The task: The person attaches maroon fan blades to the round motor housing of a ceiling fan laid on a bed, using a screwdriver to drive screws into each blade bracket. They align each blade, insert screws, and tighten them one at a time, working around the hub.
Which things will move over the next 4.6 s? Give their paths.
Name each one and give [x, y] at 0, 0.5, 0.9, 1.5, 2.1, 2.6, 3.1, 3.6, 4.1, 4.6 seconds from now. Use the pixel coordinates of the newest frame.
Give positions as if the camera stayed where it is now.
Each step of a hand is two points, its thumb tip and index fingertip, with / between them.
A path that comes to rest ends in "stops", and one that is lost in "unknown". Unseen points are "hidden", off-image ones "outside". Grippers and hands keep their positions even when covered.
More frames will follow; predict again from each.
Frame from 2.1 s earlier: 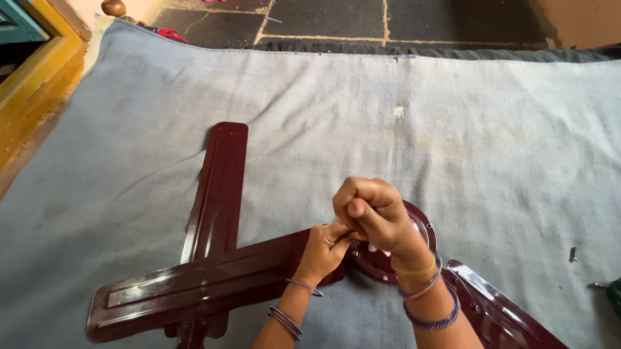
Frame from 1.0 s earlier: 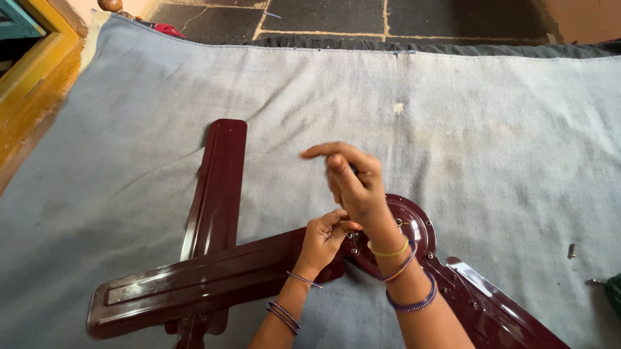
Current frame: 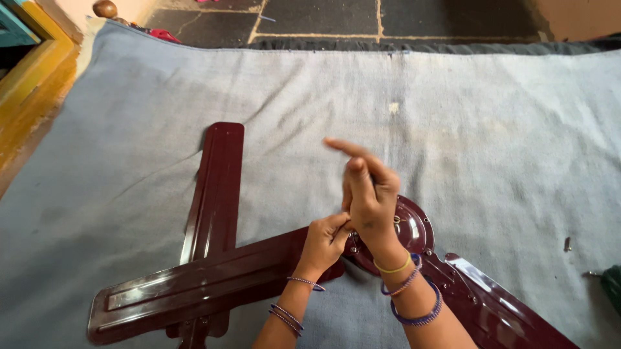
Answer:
blue-handled screwdriver: [338, 223] [354, 226] [448, 303] [516, 326] [509, 277] stops
small metal screw: [591, 273] [591, 273] [591, 273] [591, 273] [591, 273] [547, 264] [408, 213] [403, 212] [400, 213] [406, 219]
dark green cloth: [612, 289] [612, 289] [612, 289] [612, 289] outside outside stops
left hand: [355, 222]/[356, 219] [343, 231]/[348, 224] [348, 231]/[339, 227] [335, 226]/[326, 225] [326, 223]/[318, 221] [330, 224]/[324, 220] [336, 225]/[327, 223] stops
right hand: [352, 158]/[329, 147] [339, 192]/[335, 188] [426, 278]/[423, 275] [507, 310]/[491, 288] [616, 299]/[611, 273] [547, 268]/[536, 259] [413, 209]/[413, 203] [409, 211]/[409, 206] [405, 214]/[404, 211] [450, 241]/[453, 232]

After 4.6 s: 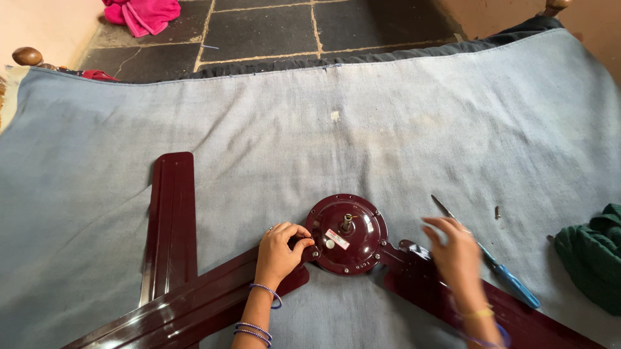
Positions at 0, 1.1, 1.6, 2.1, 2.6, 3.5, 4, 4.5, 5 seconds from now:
blue-handled screwdriver: [488, 258] [491, 181] [418, 186] [408, 189] [400, 189] [399, 190] [378, 198] [289, 173] [272, 231]
small metal screw: [376, 213] [376, 213] [376, 213] [376, 213] hidden hidden hidden [395, 193] [376, 224]
left hand: [314, 239]/[305, 238] [328, 216]/[337, 209] [376, 205]/[378, 202] [377, 217]/[382, 214] [372, 218]/[381, 213] [394, 219]/[379, 212] [383, 216]/[381, 221] [348, 191]/[351, 192] [288, 233]/[294, 235]
right hand: [425, 230]/[426, 220] [523, 164]/[531, 159] [432, 173]/[439, 157] [418, 177]/[421, 152] [409, 177]/[409, 153] [385, 189]/[404, 163] [390, 197]/[380, 169] [395, 199]/[394, 194] [379, 221]/[381, 220]

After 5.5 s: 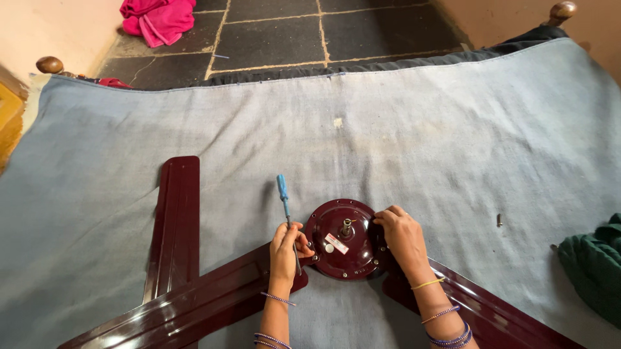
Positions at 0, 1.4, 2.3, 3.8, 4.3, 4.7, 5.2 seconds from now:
blue-handled screwdriver: [289, 221] [291, 222] [290, 223] [258, 212] [363, 170] stops
left hand: [292, 226]/[301, 226] [298, 227]/[305, 227] [297, 229]/[304, 228] [291, 228]/[296, 223] [378, 190]/[371, 193] stops
right hand: [380, 217]/[379, 216] [379, 219]/[378, 217] [384, 216]/[381, 215] [396, 209]/[392, 204] [415, 201]/[413, 198] stops

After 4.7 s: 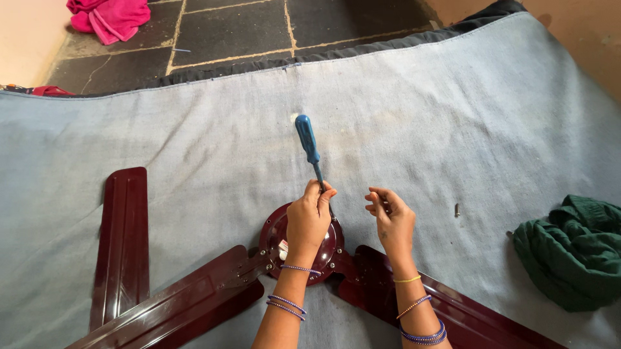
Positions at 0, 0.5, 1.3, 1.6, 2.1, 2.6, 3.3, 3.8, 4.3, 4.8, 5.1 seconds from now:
blue-handled screwdriver: [316, 170] [318, 170] [325, 171] [330, 171] [349, 189] [352, 189] [345, 184] [341, 185] [341, 184] [347, 183] [342, 180]
left hand: [332, 187]/[327, 190] [334, 188]/[328, 191] [337, 191]/[332, 187] [337, 190]/[339, 183] [356, 212]/[343, 190] [342, 204]/[346, 199] [349, 207]/[343, 202] [347, 206]/[343, 203] [340, 205]/[336, 195] [347, 207]/[340, 200] [340, 204]/[342, 197]
right hand: [372, 194]/[371, 190] [372, 195]/[371, 191] [362, 194]/[361, 187] [346, 161]/[352, 123] [349, 170]/[348, 154] [346, 176]/[350, 152] [336, 183]/[346, 172] [333, 189]/[340, 175] [331, 189]/[343, 181] [334, 190]/[349, 187] [336, 191]/[332, 180]

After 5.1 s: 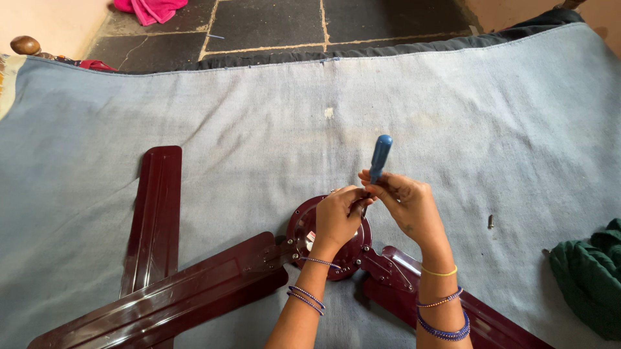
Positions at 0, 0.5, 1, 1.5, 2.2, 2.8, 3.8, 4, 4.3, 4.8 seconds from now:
blue-handled screwdriver: [375, 176] [379, 185] [376, 183] [375, 184] [365, 188] [363, 177] [368, 180] [369, 181] [370, 182] [379, 184]
left hand: [369, 201]/[372, 194] [374, 202]/[370, 195] [378, 204]/[365, 197] [376, 206]/[366, 195] [360, 206]/[365, 199] [362, 200]/[364, 196] [370, 201]/[366, 201] [373, 208]/[363, 207] [367, 196]/[369, 196] [376, 197]/[381, 195]
right hand: [370, 186]/[366, 175] [368, 193]/[365, 181] [365, 192]/[375, 186] [368, 193]/[372, 186] [361, 194]/[363, 186] [355, 179]/[375, 186] [370, 122]/[356, 120] [400, 137]/[389, 131] [362, 128]/[351, 124] [368, 151]/[346, 150]

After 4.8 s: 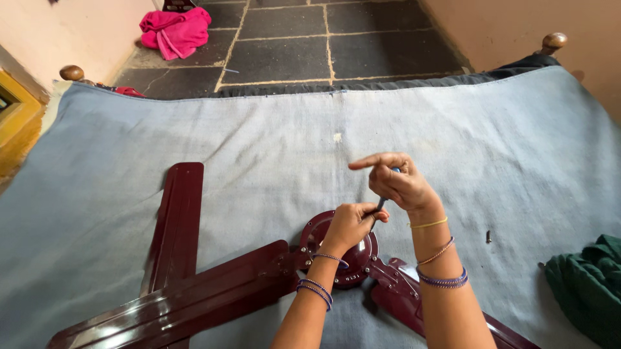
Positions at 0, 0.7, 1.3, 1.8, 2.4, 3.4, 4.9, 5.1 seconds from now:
blue-handled screwdriver: [383, 199] [363, 190] [235, 235] [208, 242] [200, 254] [248, 231] stops
small metal screw: [488, 236] [488, 236] [488, 236] [488, 236] [493, 246] [311, 228] hidden hidden
left hand: [381, 213]/[385, 212] [364, 204]/[371, 203] [262, 228]/[265, 225] [242, 233]/[246, 234] [227, 241]/[232, 243] [272, 231]/[272, 225] stops
right hand: [374, 167]/[355, 166] [381, 178]/[381, 158] [371, 231]/[375, 233] [456, 235]/[458, 235] [492, 255]/[503, 255] [319, 228]/[319, 223] [316, 235]/[316, 238] [314, 235]/[316, 239]

